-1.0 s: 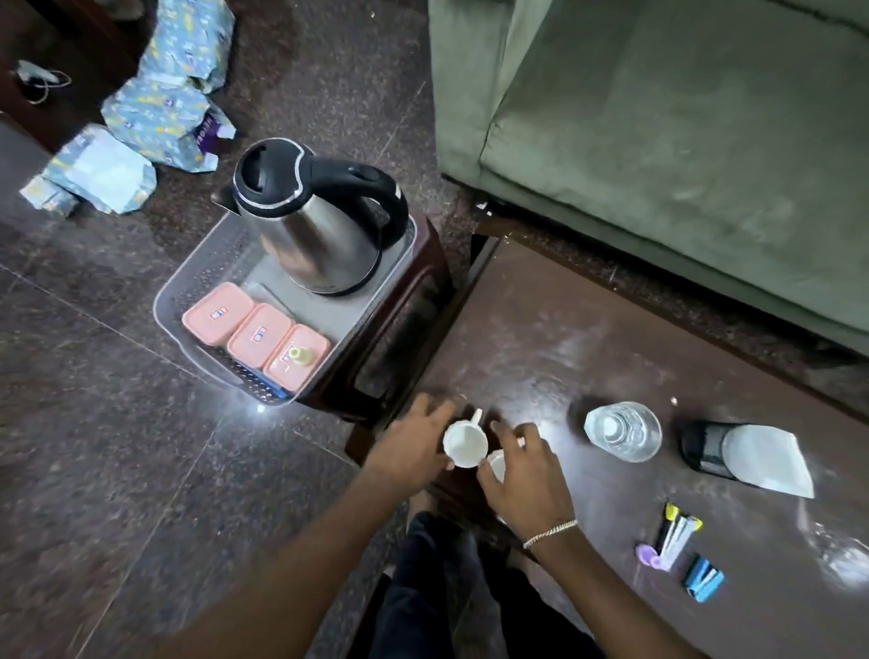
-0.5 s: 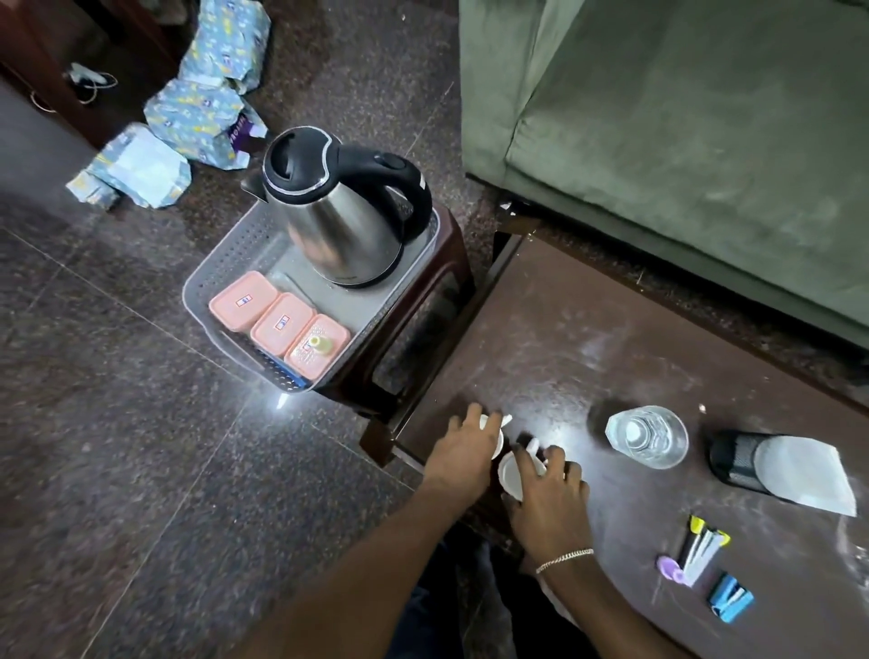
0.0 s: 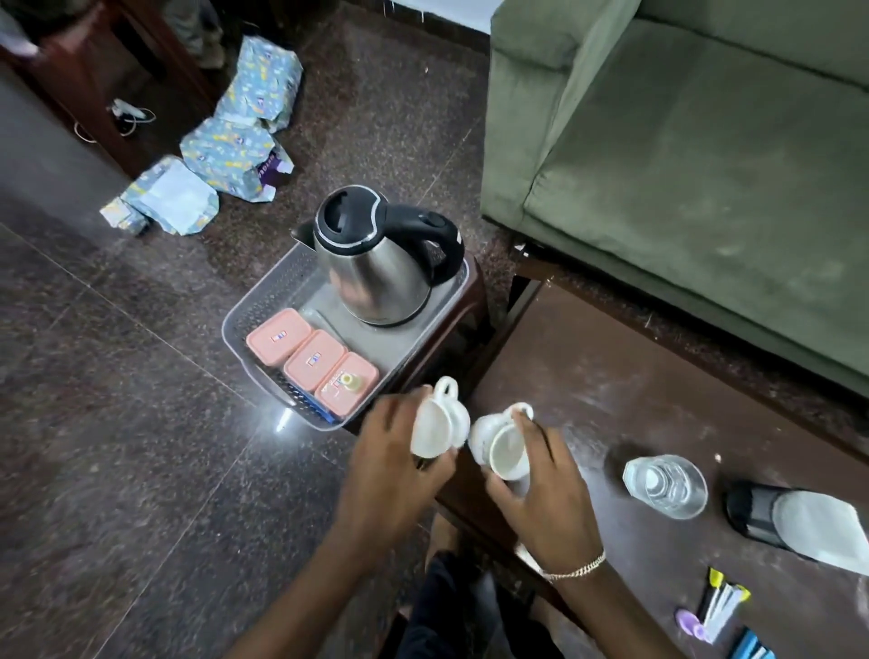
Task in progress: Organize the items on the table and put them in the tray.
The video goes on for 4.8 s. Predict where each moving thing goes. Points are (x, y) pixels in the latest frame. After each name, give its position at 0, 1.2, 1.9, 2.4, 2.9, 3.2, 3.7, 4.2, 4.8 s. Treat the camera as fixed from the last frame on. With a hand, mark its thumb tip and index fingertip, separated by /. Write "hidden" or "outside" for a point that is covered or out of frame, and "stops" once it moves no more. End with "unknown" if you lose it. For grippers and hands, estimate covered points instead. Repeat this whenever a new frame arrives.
small white cup: (439, 424) (312, 279) stops
small white cup: (502, 444) (378, 338) stops
bunch of yellow-tipped white clips: (721, 603) (721, 603) (721, 603) (721, 603) (734, 596) (735, 590) (732, 580) (438, 398) (296, 360)
small blue stapler: (752, 648) (752, 648) (752, 648) (752, 648) (759, 653) (756, 650) (789, 630) (553, 427) (307, 348)
left hand: (451, 453)/(430, 389) (324, 300)/(303, 265) (353, 321)/(341, 289) (598, 519)/(593, 499) (747, 628)/(728, 574) (736, 624)/(733, 568) (746, 606)/(735, 540) (448, 422)/(422, 366) (310, 366)/(279, 329)
right hand: (487, 474)/(515, 410) (367, 356)/(395, 326) (416, 388)/(446, 349) (636, 537)/(665, 515) (741, 653)/(773, 647) (744, 652)/(767, 640) (770, 634)/(794, 617) (535, 441)/(555, 410) (312, 346)/(319, 334)

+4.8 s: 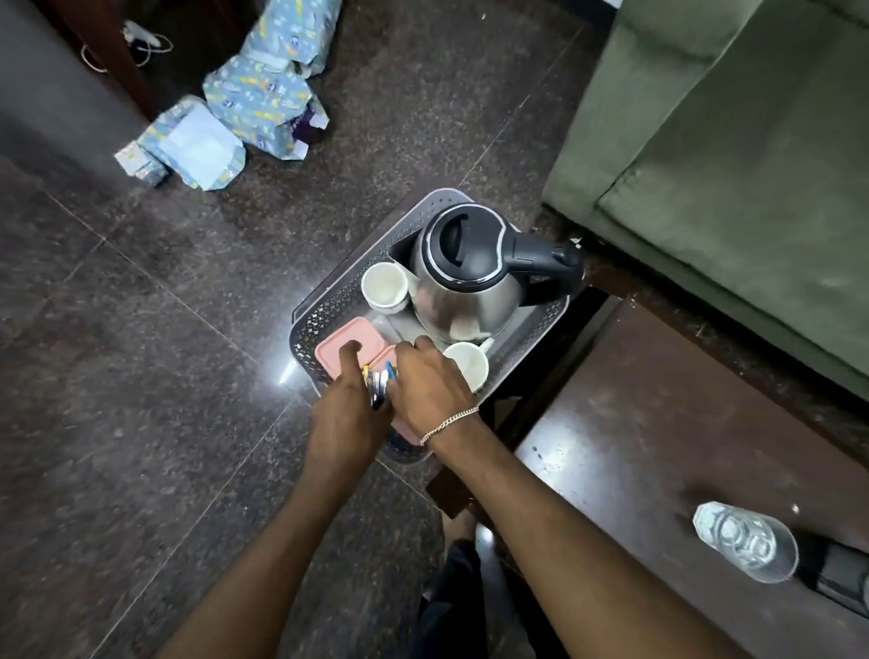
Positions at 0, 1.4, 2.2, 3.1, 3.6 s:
small blue stapler: (388, 376) (413, 384) (413, 384) hidden hidden
small purple cap: hidden hidden outside (412, 381) (341, 346)
left hand: (389, 394)/(357, 351) (701, 602)/(703, 565) outside/(748, 655) (412, 406)/(411, 380) (339, 355)/(336, 356)
right hand: (396, 376)/(401, 360) (737, 630)/(748, 603) outside (427, 394)/(410, 364) (352, 366)/(342, 341)

